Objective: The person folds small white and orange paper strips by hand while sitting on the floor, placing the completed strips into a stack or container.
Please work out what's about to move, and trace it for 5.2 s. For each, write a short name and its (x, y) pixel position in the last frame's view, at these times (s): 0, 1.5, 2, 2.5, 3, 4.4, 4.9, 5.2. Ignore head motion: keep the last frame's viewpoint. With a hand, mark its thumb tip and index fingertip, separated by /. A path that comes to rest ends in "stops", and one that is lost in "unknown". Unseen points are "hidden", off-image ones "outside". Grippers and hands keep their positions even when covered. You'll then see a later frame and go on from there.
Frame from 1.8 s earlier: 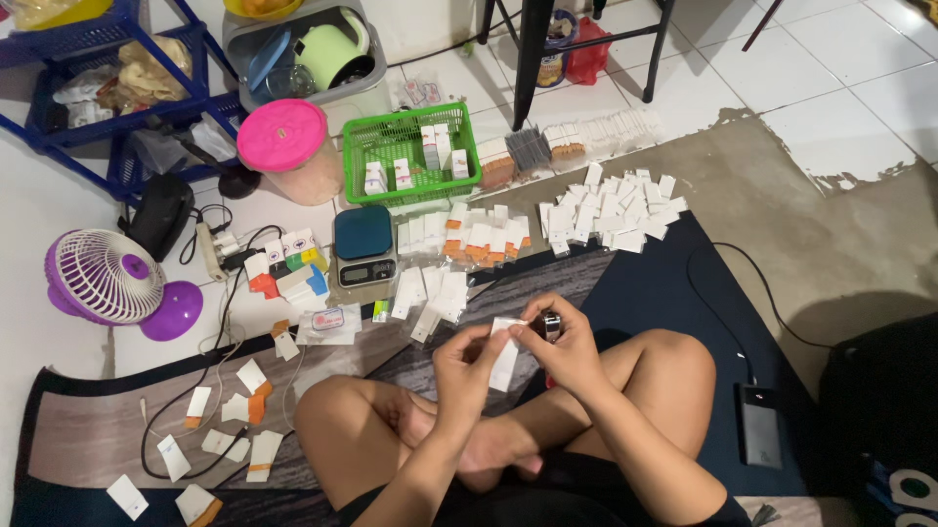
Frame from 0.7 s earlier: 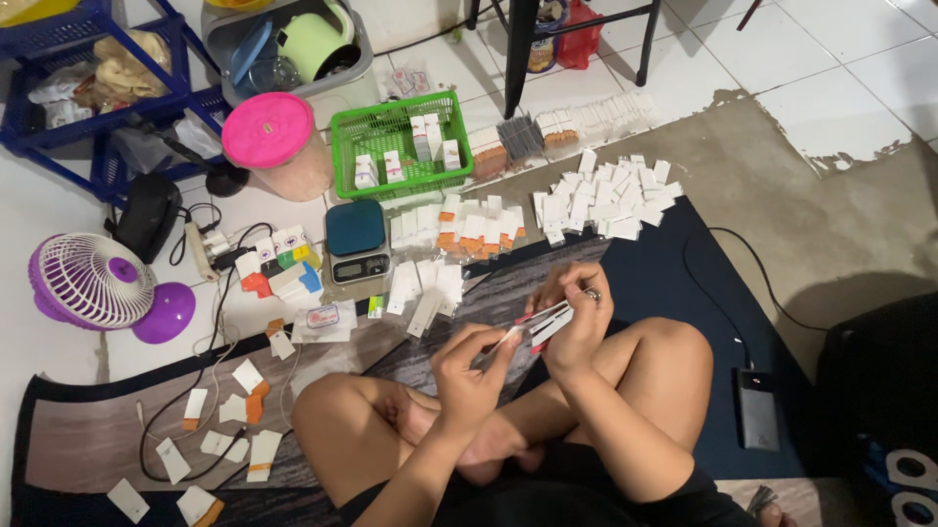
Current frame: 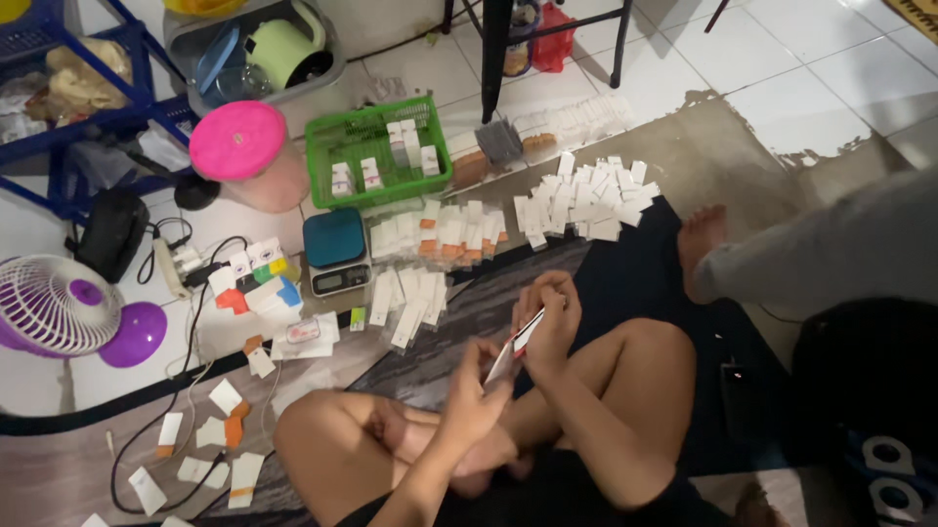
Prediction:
small metal stapler with red trim: (528, 331) (560, 355) (541, 367) (520, 345) (523, 339) (554, 319) (533, 328) (526, 336)
white paper strips in clear sleeve: (503, 360) (545, 244) stops
white paper strips in clear sleeve: (407, 325) hidden (429, 322) (469, 313) (476, 309) (481, 320) (475, 311) (469, 310)
left hand: (508, 374)/(499, 362) (407, 332)/(404, 326) (432, 299)/(423, 308) (472, 300)/(466, 286) (448, 302)/(447, 308) (471, 320)/(455, 281) (489, 315)/(489, 318) (484, 307)/(495, 303)
right hand: (540, 286)/(536, 295) (552, 316)/(550, 331) (521, 333)/(512, 330) (494, 315)/(495, 320) (499, 301)/(499, 300) (507, 326)/(509, 315) (492, 328)/(489, 321) (488, 326)/(484, 320)

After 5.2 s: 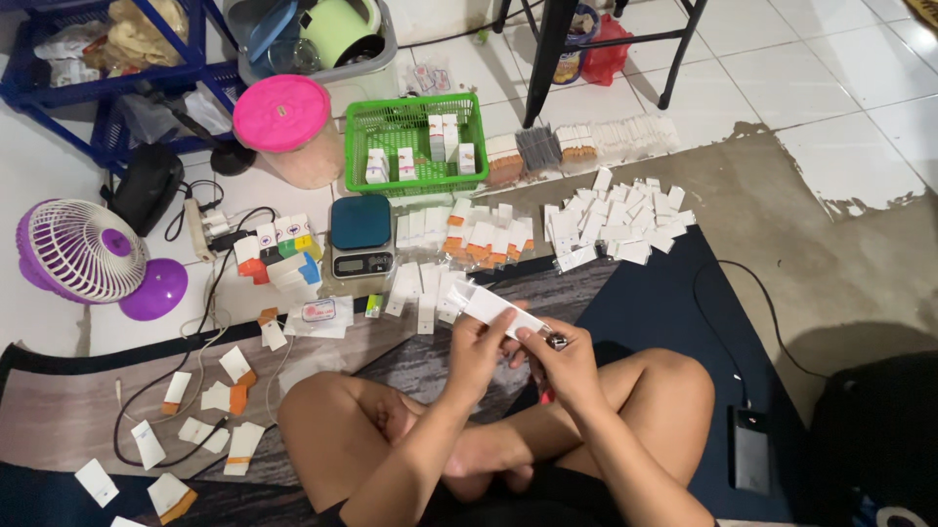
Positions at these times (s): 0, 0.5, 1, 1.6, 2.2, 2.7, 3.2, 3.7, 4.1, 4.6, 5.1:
small metal stapler with red trim: (554, 347) (557, 356) (591, 364) (579, 317) (579, 315) (573, 319) (566, 333) (583, 324) (578, 328) (567, 326) (569, 344)
white paper strips in clear sleeve: (500, 312) (503, 306) (498, 308) (525, 357) (530, 354) (516, 342) (511, 343) (521, 338) (529, 344) (528, 348) (454, 347)
left hand: (517, 311)/(528, 309) (469, 296)/(471, 293) (494, 299)/(486, 292) (526, 320)/(526, 309) (519, 316)/(509, 298) (523, 324)/(518, 321) (518, 324)/(514, 321) (541, 329)/(537, 327) (546, 333)/(545, 336) (543, 341)/(539, 341) (465, 320)/(455, 322)
right hand: (518, 331)/(514, 325) (521, 346)/(527, 326) (583, 364)/(571, 354) (533, 318)/(535, 307) (532, 319)/(546, 310) (531, 315)/(542, 310) (530, 315)/(533, 317) (621, 287)/(596, 299) (616, 292)/(598, 303) (596, 284)/(584, 291) (580, 320)/(570, 321)

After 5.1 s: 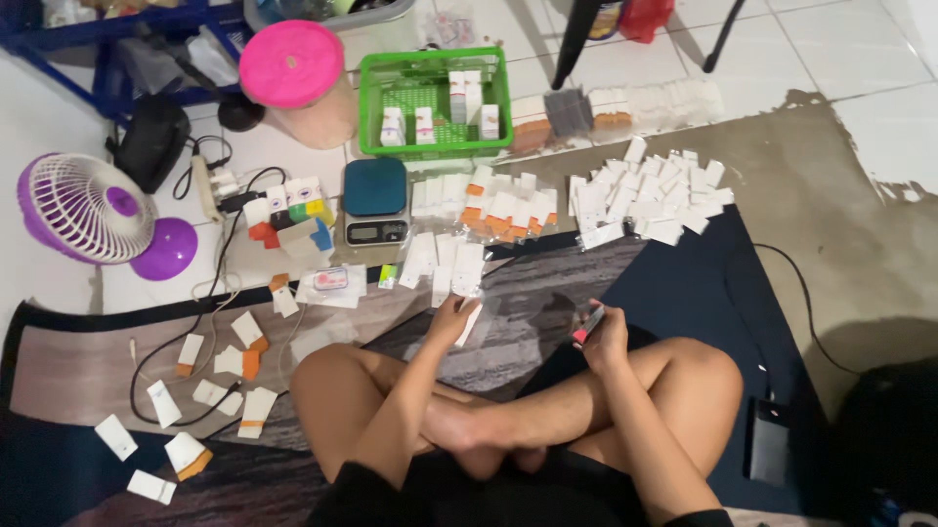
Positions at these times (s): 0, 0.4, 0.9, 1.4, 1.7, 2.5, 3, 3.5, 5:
small metal stapler with red trim: (589, 325) (535, 343) (541, 352) (539, 360) (539, 360) (511, 330) (553, 345) (579, 340) (561, 374)
white paper strips in clear sleeve: (469, 322) (480, 300) stops
left hand: (482, 295)/(471, 296) (530, 355)/(525, 346) (540, 367)/(532, 370) (543, 383)/(532, 382) (541, 383)/(530, 379) (464, 298)/(473, 291) (501, 381)/(492, 371) (580, 338)/(568, 364) (560, 394)/(588, 350)
right hand: (602, 301)/(592, 301) (529, 345)/(528, 334) (529, 351)/(528, 338) (529, 363)/(529, 353) (525, 374)/(528, 358) (550, 346)/(531, 331) (584, 339)/(575, 320) (557, 354)/(561, 352) (587, 334)/(569, 335)

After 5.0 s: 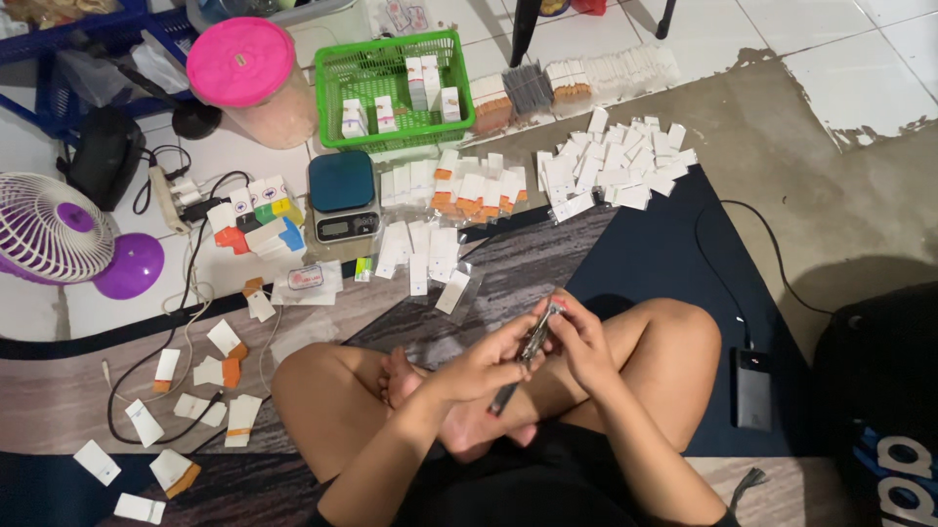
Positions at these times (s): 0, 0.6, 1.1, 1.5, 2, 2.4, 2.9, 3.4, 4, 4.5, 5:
small metal stapler with red trim: (528, 353) (488, 356) (485, 311) (481, 315) (480, 315) (478, 323) (547, 344) (547, 344) (547, 344) hidden hidden
small green staple box: (363, 269) (363, 269) (363, 269) (356, 271) (352, 273) (337, 281) (471, 335) (480, 333) (475, 322) (487, 333) (490, 329)
left hand: (526, 372)/(549, 326) (507, 355)/(501, 322) (364, 272)/(349, 264) (359, 274)/(351, 264) (373, 280)/(354, 264) (355, 276)/(331, 267) (494, 323)/(473, 311) (479, 309)/(484, 307) (480, 310)/(483, 313) (510, 341)/(497, 342) (507, 336)/(499, 336)
right hand: (549, 311)/(532, 314) (480, 339)/(477, 326) (491, 322)/(493, 314) (490, 329)/(486, 307) (489, 335)/(485, 311) (474, 338)/(487, 299) (475, 353)/(469, 309) (479, 345)/(475, 309) (481, 339)/(477, 307) (486, 323)/(490, 322) (500, 304)/(501, 314)

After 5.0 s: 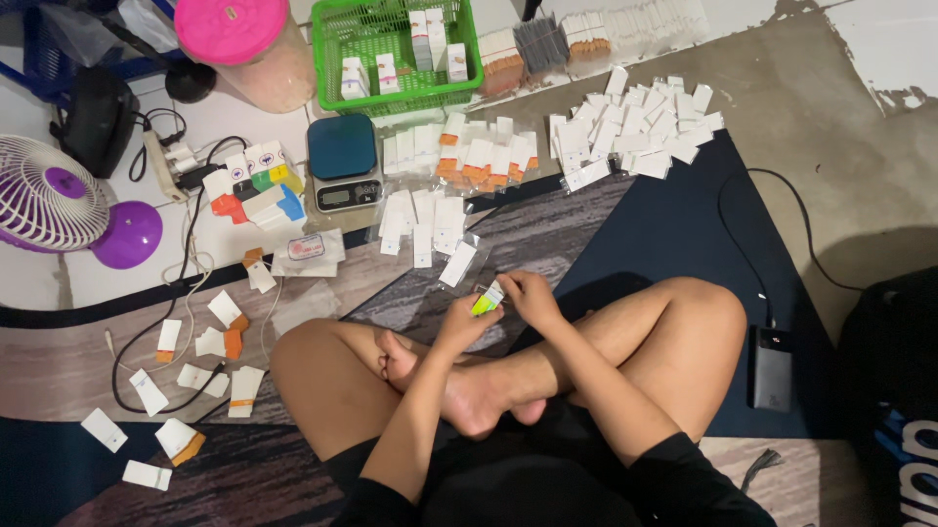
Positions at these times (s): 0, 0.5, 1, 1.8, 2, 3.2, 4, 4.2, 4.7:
left hand: (505, 308)/(497, 308) (501, 301)/(491, 288) (503, 304)/(494, 289) (503, 301)/(492, 294) (504, 304)/(494, 297) (506, 303)/(497, 295) (506, 311)/(499, 303) (501, 309)/(495, 303) (501, 307)/(497, 296)
right hand: (499, 275)/(500, 286) (493, 287)/(493, 281) (494, 287)/(495, 281) (492, 289)/(497, 283) (495, 286)/(498, 285) (493, 292)/(485, 276) (495, 292)/(489, 280) (498, 287)/(499, 276) (512, 273)/(514, 262)

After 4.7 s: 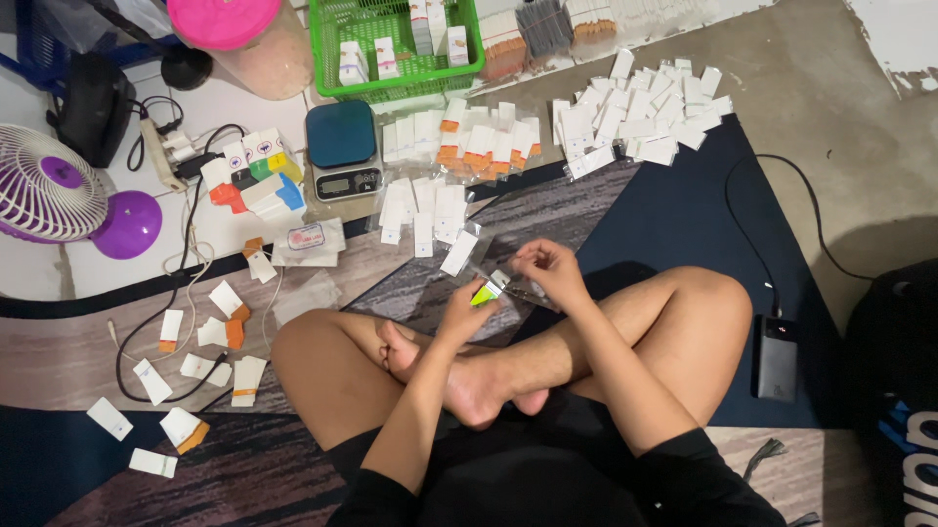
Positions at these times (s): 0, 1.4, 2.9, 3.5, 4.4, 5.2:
small metal stapler with red trim: (528, 297) (528, 297) (528, 297) (526, 269) stops
small green staple box: (487, 291) (484, 296) (350, 258) stops
left hand: (503, 300)/(498, 289) (480, 272)/(492, 293) (443, 261)/(445, 258) (511, 272)/(512, 266) (501, 289)/(504, 285) (500, 285)/(499, 278)
right hand: (513, 265)/(516, 255) (493, 276)/(494, 277) (518, 269)/(508, 260) (522, 257)/(520, 245) (524, 251)/(518, 243) (519, 250)/(512, 244)

